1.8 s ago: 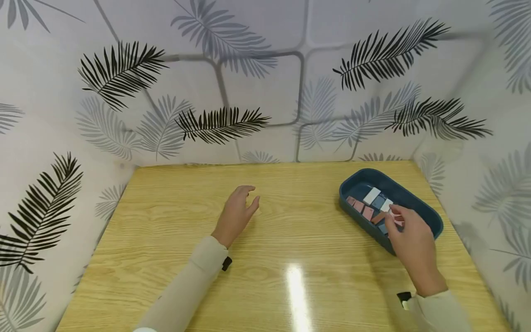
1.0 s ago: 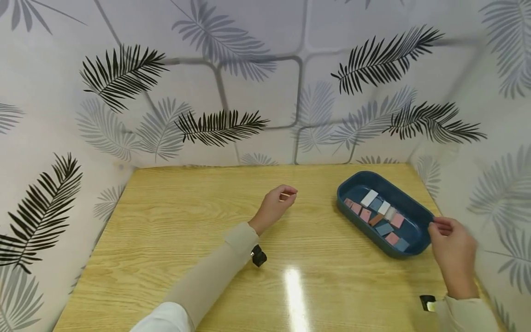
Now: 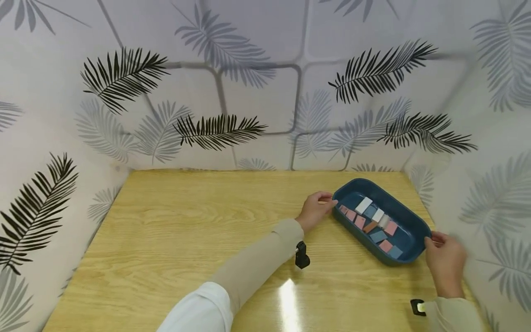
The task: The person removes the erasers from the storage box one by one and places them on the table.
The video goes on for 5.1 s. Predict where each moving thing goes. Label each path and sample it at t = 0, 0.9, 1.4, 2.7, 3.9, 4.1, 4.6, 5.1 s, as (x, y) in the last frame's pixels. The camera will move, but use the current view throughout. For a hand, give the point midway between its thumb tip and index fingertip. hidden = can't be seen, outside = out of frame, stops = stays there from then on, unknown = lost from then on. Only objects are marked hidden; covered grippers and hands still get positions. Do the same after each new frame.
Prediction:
dark blue storage box: (382, 220) (375, 219) (361, 216) (306, 213) (285, 211) stops
pink eraser: (391, 228) (385, 223) (370, 219) (317, 209) (295, 207) stops
thick grayish-white eraser: (384, 220) (378, 218) (363, 214) (309, 208) (287, 206) stops
small white eraser: (378, 216) (371, 212) (357, 210) (303, 207) (280, 206) stops
blue eraser: (370, 211) (363, 208) (348, 207) (294, 208) (273, 207) stops
long white eraser: (363, 206) (357, 203) (341, 202) (286, 206) (265, 206) stops
left hand: (330, 196) (326, 198) (313, 202) (267, 217) (242, 214) (239, 204) (245, 197) (244, 195)
right hand: (418, 229) (411, 224) (397, 216) (340, 196) (316, 193) (308, 194) (292, 204) (291, 204)

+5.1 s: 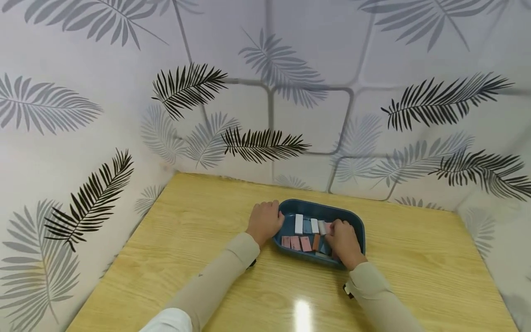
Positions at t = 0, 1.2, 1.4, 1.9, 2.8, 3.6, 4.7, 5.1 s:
pink eraser: (329, 228) (361, 232) (374, 242) (403, 269) (409, 282) hidden (408, 283) (408, 283)
right hand: (325, 226) (356, 231) (368, 239) (393, 266) (401, 278) (362, 241) (322, 227) (321, 225)

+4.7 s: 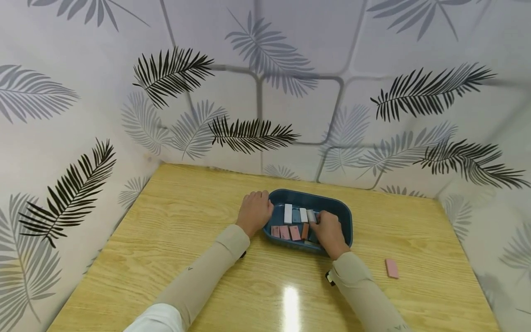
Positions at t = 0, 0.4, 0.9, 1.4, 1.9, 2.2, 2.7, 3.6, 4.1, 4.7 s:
thick grayish-white eraser: (311, 216) (311, 216) (314, 214) (326, 215) (352, 219) (366, 224) (376, 249) (375, 255) stops
right hand: (311, 217) (310, 216) (314, 213) (326, 216) (350, 221) (362, 225) (370, 248) (365, 239) (327, 220) (305, 217)

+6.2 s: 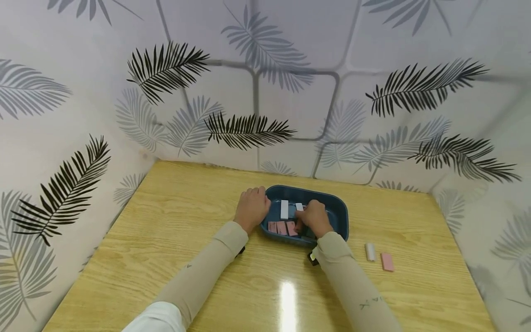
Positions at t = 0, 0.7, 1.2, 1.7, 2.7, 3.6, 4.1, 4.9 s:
small white eraser: (300, 208) (326, 204) (359, 215) (391, 227) (398, 259) stops
right hand: (298, 214) (324, 207) (355, 218) (384, 229) (394, 259) (352, 216) (310, 211) (294, 213)

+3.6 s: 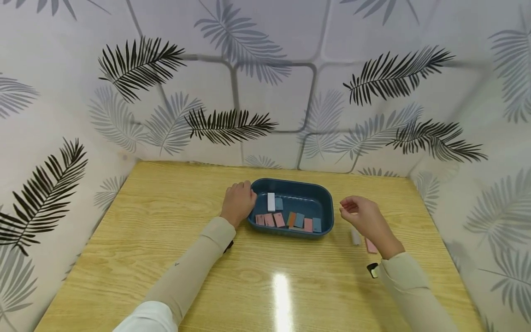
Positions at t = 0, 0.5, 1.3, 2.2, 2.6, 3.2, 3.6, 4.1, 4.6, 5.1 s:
blue eraser: (279, 204) (279, 204) (279, 204) (278, 195) (294, 188) (338, 202) (369, 216) (395, 238) (395, 242) (396, 243)
right hand: (335, 205) (295, 203) (281, 205) (280, 194) (295, 190) (336, 203) (364, 216) (388, 235) (389, 237) (364, 212)

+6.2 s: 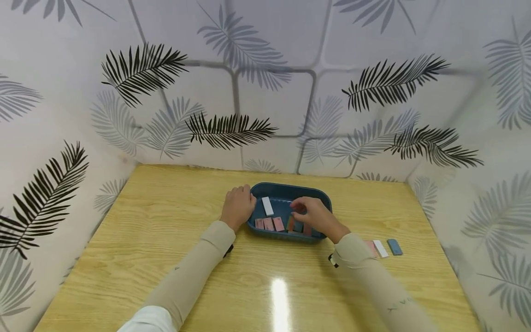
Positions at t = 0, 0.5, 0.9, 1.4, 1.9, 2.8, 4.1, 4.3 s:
long white eraser: (267, 206) (267, 206) (267, 205) (265, 203) (278, 196) (355, 206) (409, 245) (409, 245)
right hand: (291, 207) (275, 206) (270, 207) (270, 205) (281, 198) (355, 210) (401, 245) (401, 242)

